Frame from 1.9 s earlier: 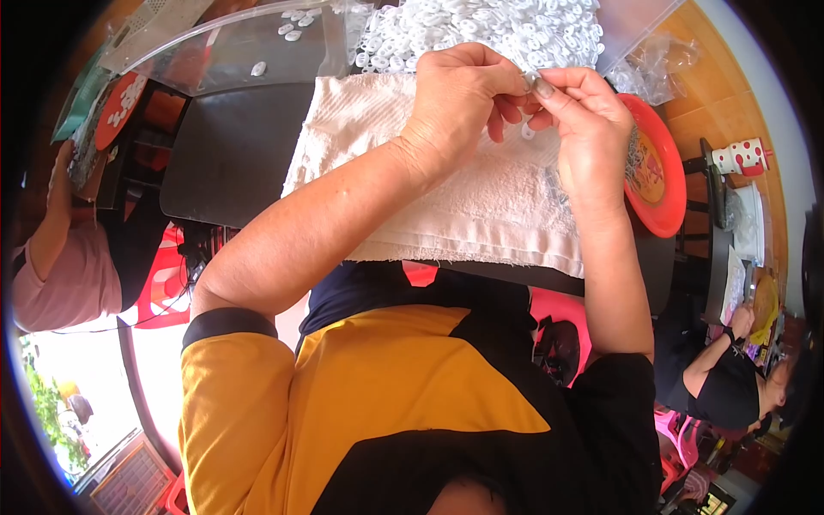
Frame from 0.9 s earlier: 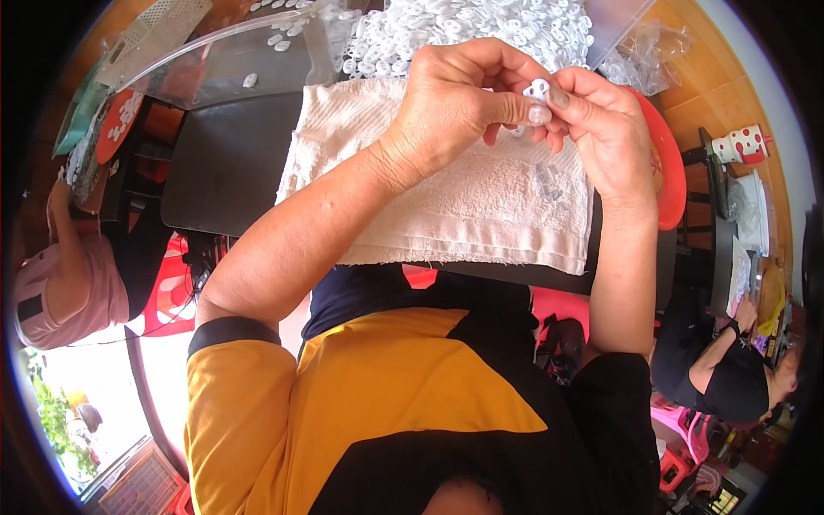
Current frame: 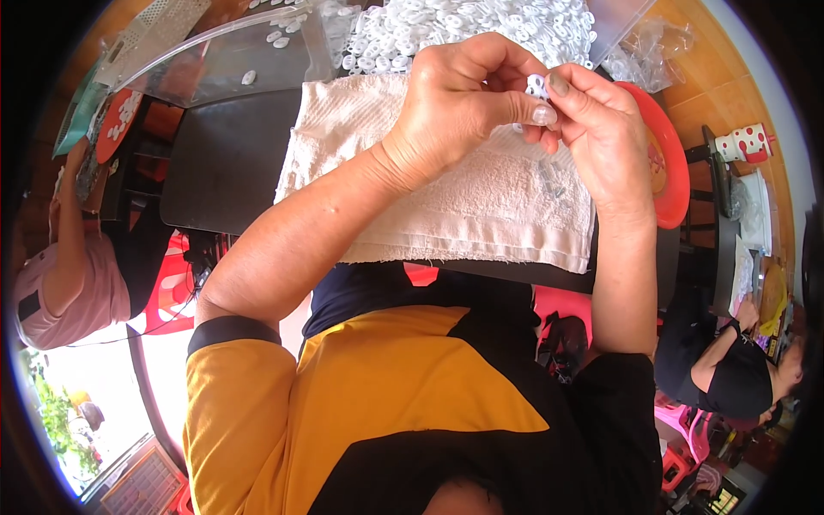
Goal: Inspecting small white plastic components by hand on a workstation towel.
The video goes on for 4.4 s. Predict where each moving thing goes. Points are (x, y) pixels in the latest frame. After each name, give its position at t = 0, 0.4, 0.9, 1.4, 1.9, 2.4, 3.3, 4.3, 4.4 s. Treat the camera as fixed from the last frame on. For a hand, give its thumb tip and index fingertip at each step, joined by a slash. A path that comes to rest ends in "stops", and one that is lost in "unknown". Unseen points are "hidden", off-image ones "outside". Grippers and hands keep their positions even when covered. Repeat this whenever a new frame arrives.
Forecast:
left hand: (545, 108)/(545, 78) (542, 111)/(534, 90) (542, 111)/(530, 89) (544, 111)/(534, 84) (544, 114)/(535, 89) outside (457, 134)/(450, 121) (517, 88)/(518, 101) (515, 84)/(515, 98)
right hand: (557, 78)/(534, 88) (549, 83)/(530, 101) (549, 89)/(523, 99) (562, 77)/(543, 91) (550, 83)/(536, 97) (552, 120)/(551, 116) (538, 136)/(540, 128) (541, 100)/(537, 88) (539, 96)/(536, 88)

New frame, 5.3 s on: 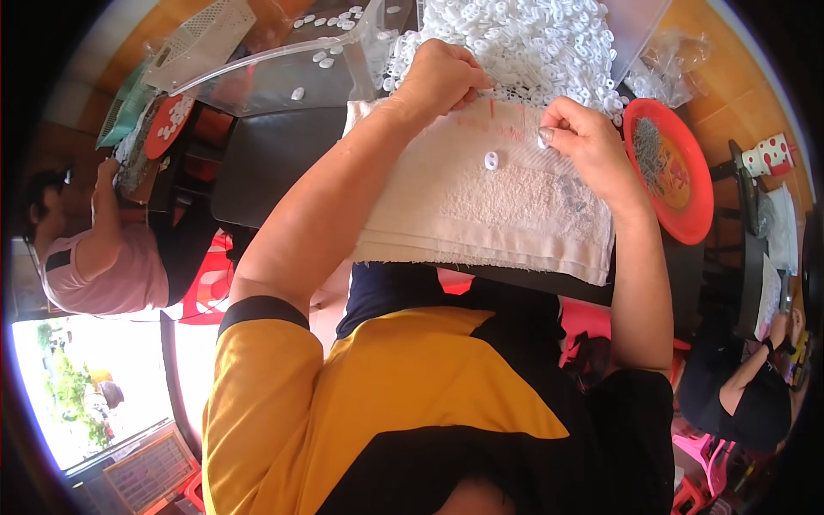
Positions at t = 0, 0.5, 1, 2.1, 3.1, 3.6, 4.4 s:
small white plastic clip half: hidden hidden hidden (515, 120) (563, 91) (554, 98) (555, 103)
left hand: (488, 79)/(482, 83) (495, 84)/(502, 79) (509, 91)/(506, 90) (508, 122)/(503, 113) (559, 95)/(554, 99) (541, 88)/(542, 95) (547, 89)/(546, 95)
right hand: (548, 134)/(556, 135) (553, 133)/(561, 134) (550, 133)/(558, 133) (546, 123)/(550, 124) (578, 94)/(577, 87) (572, 93)/(566, 88) (566, 98)/(569, 100)

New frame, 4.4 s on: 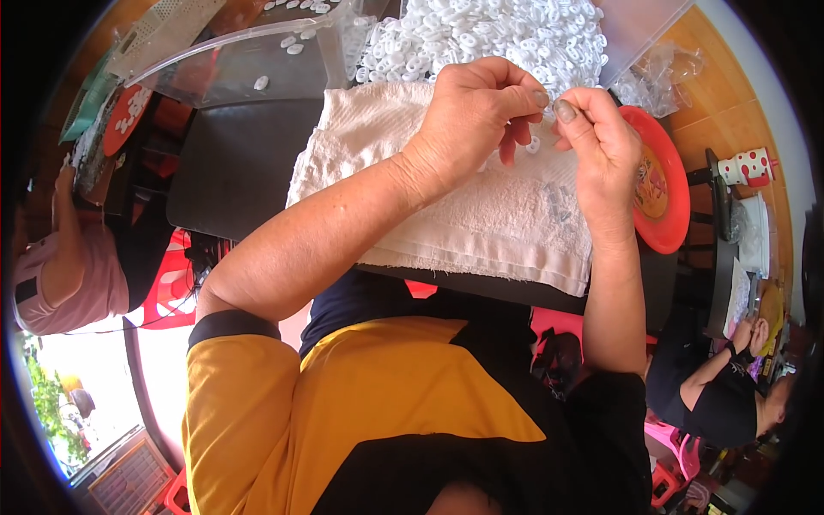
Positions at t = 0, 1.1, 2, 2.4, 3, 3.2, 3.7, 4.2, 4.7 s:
small white oval plastic piece: (532, 144) (532, 144) (532, 144) (532, 144) (532, 143) (534, 146) (560, 100) (555, 100) (550, 98)
left hand: (543, 95)/(539, 100) (527, 99)/(524, 100) (506, 77)/(505, 80) (510, 83)/(509, 89) (519, 91)/(515, 94) (521, 96)/(517, 99) (531, 98)/(524, 101) (531, 99)/(525, 102) (538, 103)/(531, 100)
right hand: (562, 105)/(563, 107) (549, 102)/(549, 100) (555, 130)/(551, 122) (542, 142)/(552, 140) (544, 139)/(548, 134) (542, 137)/(546, 133) (573, 104)/(560, 103) (566, 104)/(556, 100) (565, 102)/(550, 97)

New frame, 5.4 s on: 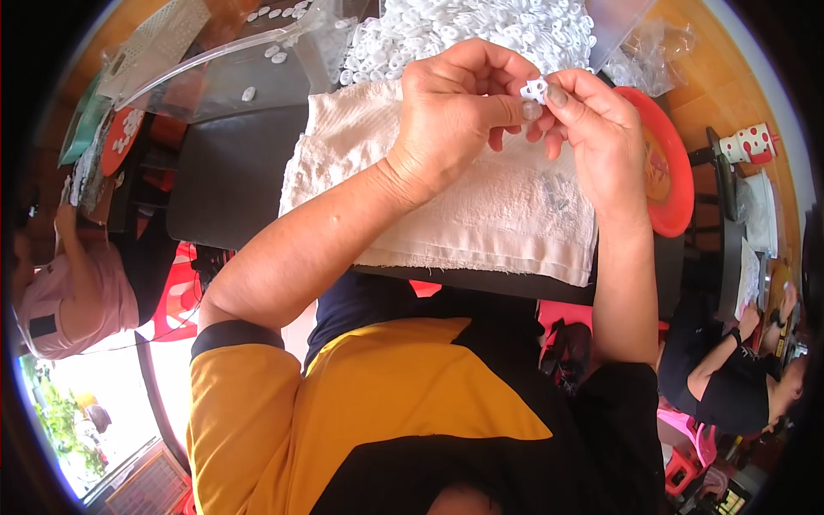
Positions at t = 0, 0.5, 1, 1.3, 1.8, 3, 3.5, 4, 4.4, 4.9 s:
small white oval plastic piece: (538, 89) (543, 107) (533, 111) (533, 111) (547, 97) hidden hidden hidden hidden hidden
small white plastic clip half: (529, 93) (535, 109) (526, 108) (524, 106) (532, 89) hidden hidden hidden hidden hidden
small white plastic clip half: hidden hidden hidden hidden hidden hidden (514, 96) (525, 113) (525, 100) (523, 107)
left hand: (528, 105)/(529, 75) (544, 136)/(542, 101) (544, 128)/(533, 109) (545, 149)/(545, 131) (539, 96)/(526, 78) (488, 127)/(481, 121) (512, 94)/(509, 92) (515, 106)/(514, 106) (511, 96)/(513, 97) (520, 103)/(518, 103)
right hand: (554, 86)/(534, 92) (560, 95)/(536, 111) (553, 100)/(525, 111) (555, 107)/(519, 102) (562, 82)/(542, 91) (542, 137)/(550, 131) (531, 135)/(526, 125) (544, 104)/(537, 99) (542, 99)/(532, 86) (536, 104)/(526, 94)

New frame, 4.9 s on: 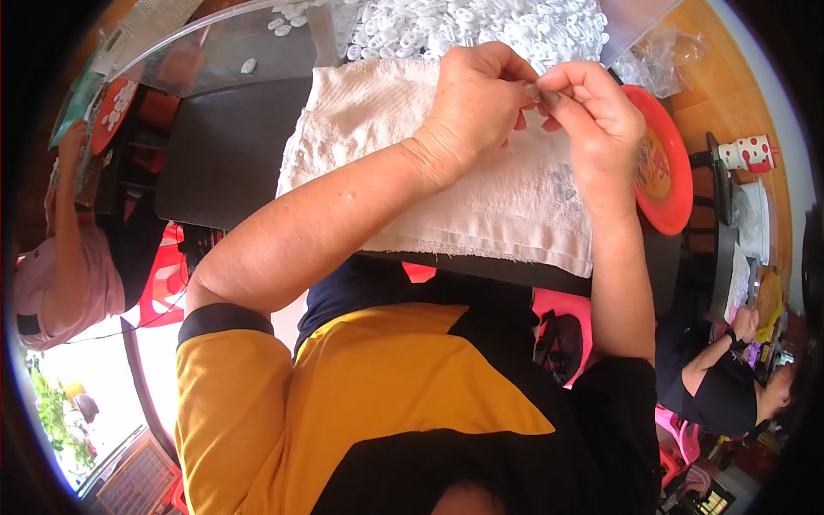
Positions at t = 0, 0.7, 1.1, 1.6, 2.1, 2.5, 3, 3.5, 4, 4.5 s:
small white oval plastic piece: (478, 140) (478, 140) (478, 140) (478, 140) (478, 140) (478, 140) (478, 140) (476, 148) (512, 128) (519, 122)
left hand: (533, 91)/(531, 91) (524, 81)/(525, 82) (527, 85)/(525, 88) (528, 78)/(522, 82) (529, 81)/(525, 86) (523, 71)/(523, 79) (482, 28)/(486, 38) (496, 38)/(499, 46) (497, 44)/(501, 52) (509, 51)/(508, 56)
right hand: (550, 93)/(542, 83) (548, 81)/(553, 86) (538, 79)/(536, 94) (559, 72)/(558, 72) (548, 82)/(548, 87) (544, 70)/(533, 77) (506, 127)/(499, 120) (493, 140)/(490, 135) (529, 127)/(515, 112) (528, 122)/(524, 111)

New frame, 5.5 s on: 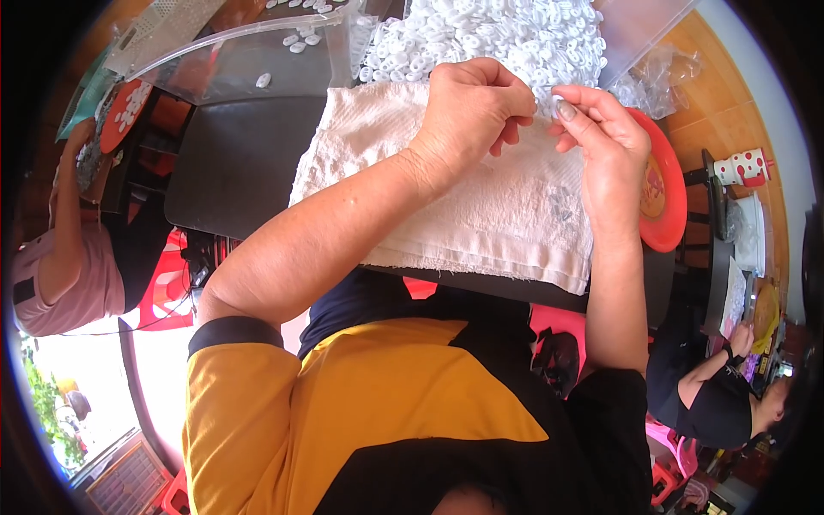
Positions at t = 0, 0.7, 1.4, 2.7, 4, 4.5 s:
small white plastic clip half: hidden hidden (543, 105) (554, 118) stops
left hand: (531, 102)/(527, 103) (533, 102)/(529, 104) (535, 100)/(528, 101) (558, 134)/(561, 97) (564, 130)/(564, 99) (550, 121)/(549, 95)
right hand: (564, 108)/(555, 91) (567, 107)/(557, 87) (565, 102)/(550, 101) (578, 108)/(562, 115) stops

